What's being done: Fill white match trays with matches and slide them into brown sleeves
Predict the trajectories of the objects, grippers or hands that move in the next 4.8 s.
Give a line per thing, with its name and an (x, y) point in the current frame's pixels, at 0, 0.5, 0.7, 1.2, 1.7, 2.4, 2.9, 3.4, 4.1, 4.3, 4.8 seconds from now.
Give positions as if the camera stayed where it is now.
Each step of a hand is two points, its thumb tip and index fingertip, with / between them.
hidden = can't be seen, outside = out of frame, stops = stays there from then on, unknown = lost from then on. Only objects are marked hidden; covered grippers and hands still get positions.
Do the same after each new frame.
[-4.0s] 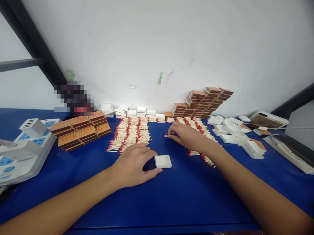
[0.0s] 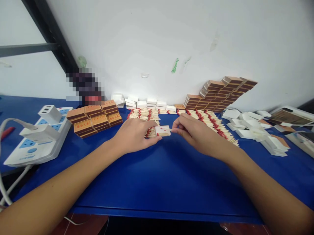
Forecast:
white match tray: (163, 131) (163, 133) (163, 133) (165, 132) (157, 115) (156, 117) (156, 118) (160, 140) (143, 165) (138, 164) (141, 167)
red-tipped matchstick: hidden hidden hidden hidden (151, 139) (150, 139) (152, 140) (165, 136) hidden hidden hidden
left hand: (159, 137)/(155, 127) (166, 140)/(163, 131) (164, 138)/(163, 130) (168, 139)/(165, 131) (159, 120)/(153, 112) (157, 122)/(153, 113) (157, 123)/(152, 116) (161, 146)/(158, 138) (136, 171)/(138, 160) (131, 172)/(132, 161) (135, 174)/(135, 164)
right hand: (175, 129)/(177, 132) (171, 133)/(170, 135) (171, 134)/(170, 135) (172, 132)/(172, 135) (161, 136)/(159, 136) (157, 138)/(156, 140) (158, 138)/(157, 141) (171, 134)/(170, 136) (151, 140)/(150, 140) (143, 145)/(145, 145) (145, 140)/(138, 142)

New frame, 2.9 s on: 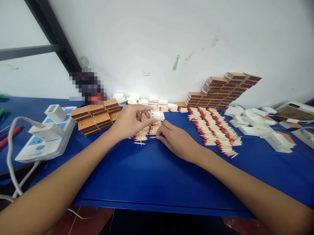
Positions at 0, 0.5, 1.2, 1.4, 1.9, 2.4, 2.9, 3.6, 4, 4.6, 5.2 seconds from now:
white match tray: (157, 116) (161, 137) (145, 161) (140, 160) (143, 163) (142, 163) (142, 162) (139, 159) (138, 158) (139, 157) (139, 156)
red-tipped matchstick: (154, 138) (166, 132) hidden hidden hidden hidden hidden hidden hidden hidden hidden
red-tipped matchstick: (139, 144) (139, 144) (139, 144) (139, 144) (139, 144) (139, 144) (140, 146) (139, 154) (138, 158) hidden hidden
left hand: (158, 120)/(154, 114) (162, 143)/(160, 135) (139, 167)/(140, 157) (134, 168)/(135, 157) (137, 169)/(137, 160) (137, 170)/(137, 161) (137, 170)/(137, 161) (135, 165)/(134, 157) (135, 166)/(134, 158) (134, 163)/(135, 152) (134, 162)/(135, 152)
right hand: (159, 136)/(159, 138) (172, 131)/(171, 133) (153, 137)/(152, 137) (145, 142)/(147, 142) (147, 137)/(139, 139) (145, 140)/(144, 141) (140, 146)/(143, 146) (142, 150)/(144, 151) (144, 157)/(144, 156) (145, 143)/(144, 143) (146, 143)/(147, 143)

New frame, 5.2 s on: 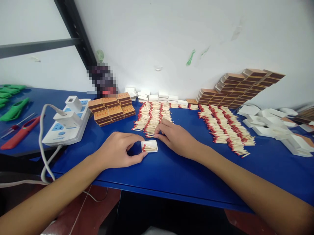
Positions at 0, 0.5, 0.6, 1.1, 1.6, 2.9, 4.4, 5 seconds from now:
red-tipped matchstick: (151, 136) (149, 144) (150, 145) hidden hidden hidden hidden hidden
red-tipped matchstick: hidden hidden hidden (151, 135) (152, 141) (149, 144) hidden hidden
right hand: (156, 135)/(157, 136) (152, 145)/(153, 146) (151, 142)/(152, 143) (155, 135)/(154, 135) (154, 139)/(156, 139) (150, 141)/(151, 140) (153, 141)/(153, 142) (155, 133)/(153, 133)

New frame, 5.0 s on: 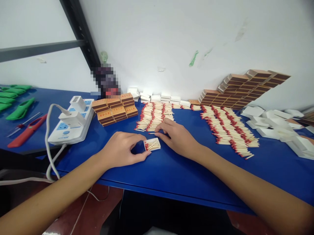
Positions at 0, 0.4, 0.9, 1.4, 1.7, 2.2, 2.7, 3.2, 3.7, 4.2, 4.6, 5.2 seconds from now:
red-tipped matchstick: (153, 133) (152, 133) (153, 133) (153, 141) (152, 143) (153, 143) (153, 145) hidden hidden hidden hidden hidden
right hand: (158, 133)/(155, 133) (157, 133)/(154, 132) (157, 133)/(157, 134) (156, 139)/(159, 140) (155, 141)/(156, 142) (158, 141)/(158, 143) (155, 144)/(157, 145) (158, 135)/(155, 136) (157, 134)/(156, 134) (157, 133)/(154, 132) (157, 134)/(155, 134) (159, 133)/(160, 135)

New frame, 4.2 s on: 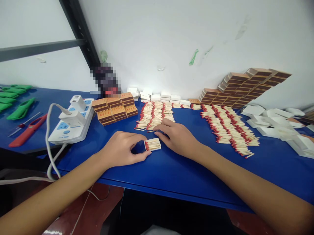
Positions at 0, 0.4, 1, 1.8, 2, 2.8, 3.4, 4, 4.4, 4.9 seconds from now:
right hand: (157, 132)/(154, 132) (157, 133)/(155, 134) (159, 132)/(160, 134) (159, 130)/(159, 132) (160, 131)/(160, 133) (158, 132)/(159, 134) (158, 133)/(156, 136) (157, 135)/(154, 131) (156, 135)/(156, 135) (156, 136)/(153, 135)

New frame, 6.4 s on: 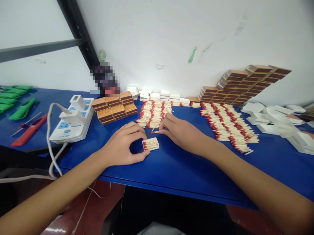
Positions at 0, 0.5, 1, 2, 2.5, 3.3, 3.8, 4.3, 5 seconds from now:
red-tipped matchstick: (156, 133) (152, 142) hidden hidden hidden hidden hidden hidden hidden
red-tipped matchstick: (153, 129) (153, 129) (153, 129) (155, 136) (151, 143) hidden hidden hidden hidden
red-tipped matchstick: hidden hidden hidden hidden hidden (154, 131) (155, 131) (152, 142) hidden
right hand: (161, 130)/(161, 133) (154, 140)/(157, 140) (157, 131)/(153, 129) (158, 134)/(160, 135) (153, 140)/(155, 142) (159, 130)/(160, 131) (159, 131)/(160, 132) (156, 139)/(157, 141) (160, 129)/(159, 131)

